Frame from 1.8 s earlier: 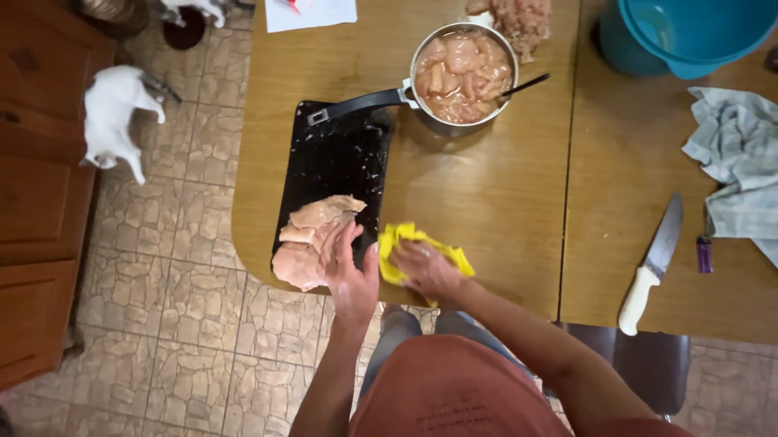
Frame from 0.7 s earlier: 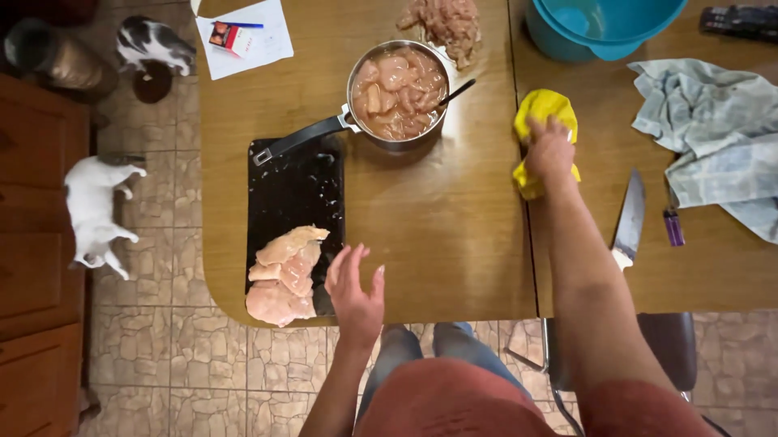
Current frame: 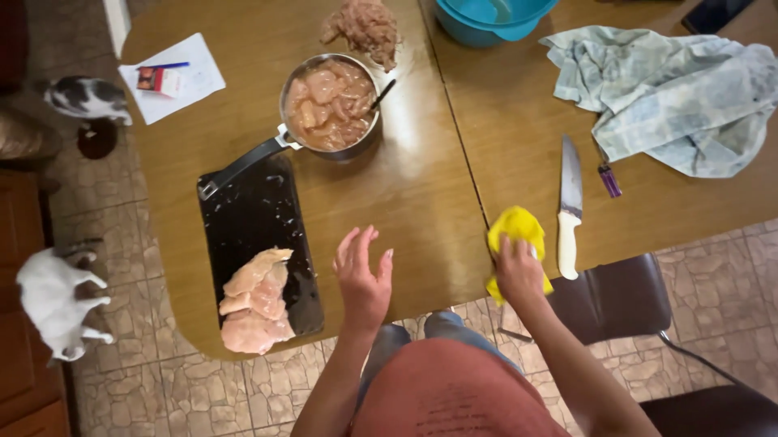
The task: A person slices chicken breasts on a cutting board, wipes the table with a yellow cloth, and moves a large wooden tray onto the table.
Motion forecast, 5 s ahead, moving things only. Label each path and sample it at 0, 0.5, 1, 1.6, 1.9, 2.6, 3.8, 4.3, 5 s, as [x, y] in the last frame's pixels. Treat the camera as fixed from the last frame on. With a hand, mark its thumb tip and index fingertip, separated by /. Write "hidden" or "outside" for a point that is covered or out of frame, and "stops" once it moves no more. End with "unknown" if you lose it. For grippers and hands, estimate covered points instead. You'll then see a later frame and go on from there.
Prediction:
yellow cloth: [517, 250] [469, 236] [356, 230] [430, 224] [372, 233] [401, 246] [343, 273] [412, 301] [528, 307]
left hand: [389, 253]/[371, 229] [316, 271]/[292, 255] [260, 288]/[235, 274] [238, 187]/[214, 164] [233, 179]/[217, 159] [237, 161]/[219, 142] [300, 245]/[275, 219] [308, 256]/[289, 232] [300, 263]/[285, 241]
right hand: [497, 253]/[505, 237] [462, 236]/[464, 217] [341, 244]/[341, 224] [419, 235]/[414, 213] [357, 241]/[356, 221] [399, 260]/[386, 245] [348, 293]/[329, 285] [425, 314]/[400, 316] [516, 299]/[505, 296]

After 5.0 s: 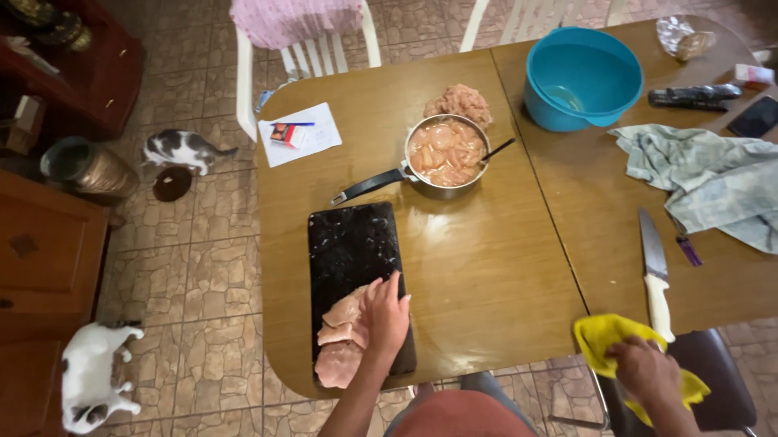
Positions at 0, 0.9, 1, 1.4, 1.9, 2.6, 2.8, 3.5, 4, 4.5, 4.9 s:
yellow cloth: [635, 362] [588, 221] [585, 211] [469, 259] [548, 338] [583, 261] [589, 223] [619, 188] stops
white-handled kitchen knife: [655, 274] [655, 274] [655, 274] [655, 274] [655, 274] [655, 274] [655, 274] [654, 266] [654, 261] [660, 249] [665, 239]
left hand: [407, 296]/[398, 273] [448, 300]/[435, 277] [447, 307]/[432, 286] [459, 314]/[444, 294] [498, 296]/[487, 270] [485, 291]/[469, 270] [475, 303]/[457, 283] [502, 303]/[485, 281] [538, 280]/[526, 256] [508, 278]/[491, 255] [484, 261]/[470, 241]
right hand: [620, 353]/[603, 352] [589, 229]/[581, 208] [579, 212]/[575, 191] [472, 272]/[464, 256] [564, 338]/[554, 325] [586, 266]/[585, 243] [593, 235]/[588, 209] [642, 240]/[652, 214] [645, 286]/[666, 263] [654, 237]/[682, 213] [610, 214]/[621, 193]

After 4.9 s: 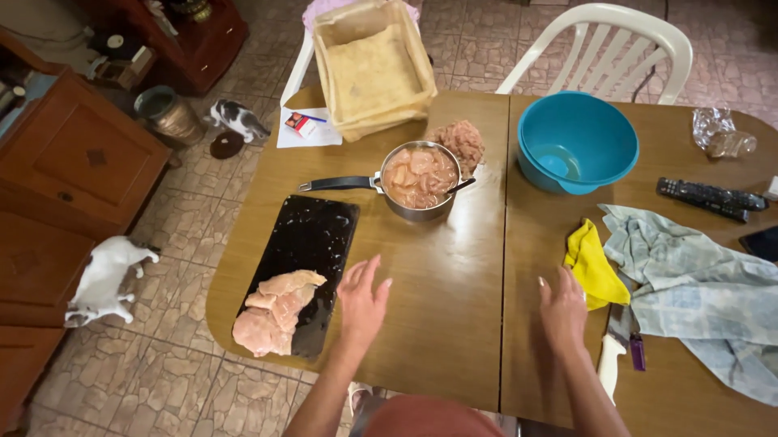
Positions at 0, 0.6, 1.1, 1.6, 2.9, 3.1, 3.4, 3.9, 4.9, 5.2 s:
large beige tray with breadcrumbs: [373, 67] [373, 67] [366, 73] [364, 72] [402, 308] [413, 359] [425, 383] [443, 342] [439, 341] [429, 346]
left hand: [389, 280]/[379, 257] [329, 154]/[302, 131] [332, 86]/[310, 86] [330, 89]/[325, 88] [360, 373]/[330, 342] [376, 417]/[347, 389] [396, 433]/[378, 412] [410, 422]/[399, 407] [335, 337]/[332, 334] [320, 356]/[317, 353]
right hand: [541, 282]/[560, 265] [418, 170]/[429, 156] [386, 107]/[399, 124] [377, 108]/[394, 112] [490, 383]/[508, 341] [502, 423]/[516, 380] outside/[521, 403] [533, 363]/[544, 363] [531, 339]/[546, 348] [539, 340]/[558, 346]

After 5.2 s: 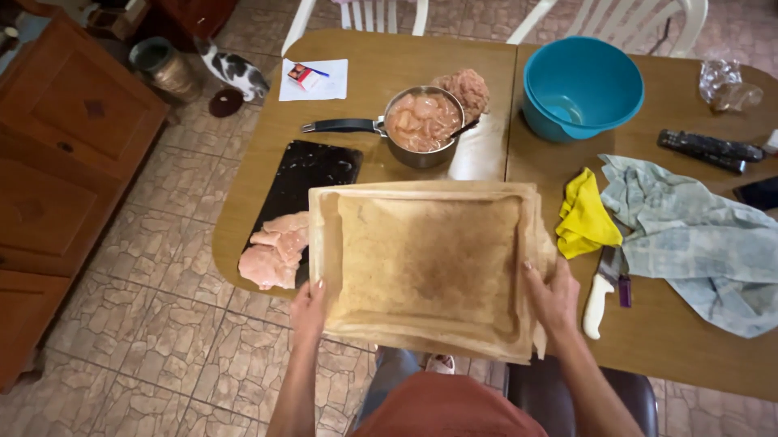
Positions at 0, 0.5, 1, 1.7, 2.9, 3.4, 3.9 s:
large beige tray with breadcrumbs: [428, 268] [443, 271] [431, 256] [430, 250] [426, 253] [423, 252] [423, 245]
left hand: [324, 281]/[321, 281] [341, 270]/[339, 273] [330, 255]/[333, 260] [333, 246]/[330, 249] [329, 248]/[327, 255] [334, 249]/[319, 226] [339, 231]/[331, 208]
right hand: [531, 264]/[549, 272] [532, 261]/[544, 273] [526, 250]/[537, 262] [518, 242]/[531, 257] [505, 246]/[524, 262] [511, 243]/[530, 264] [514, 237]/[533, 253]

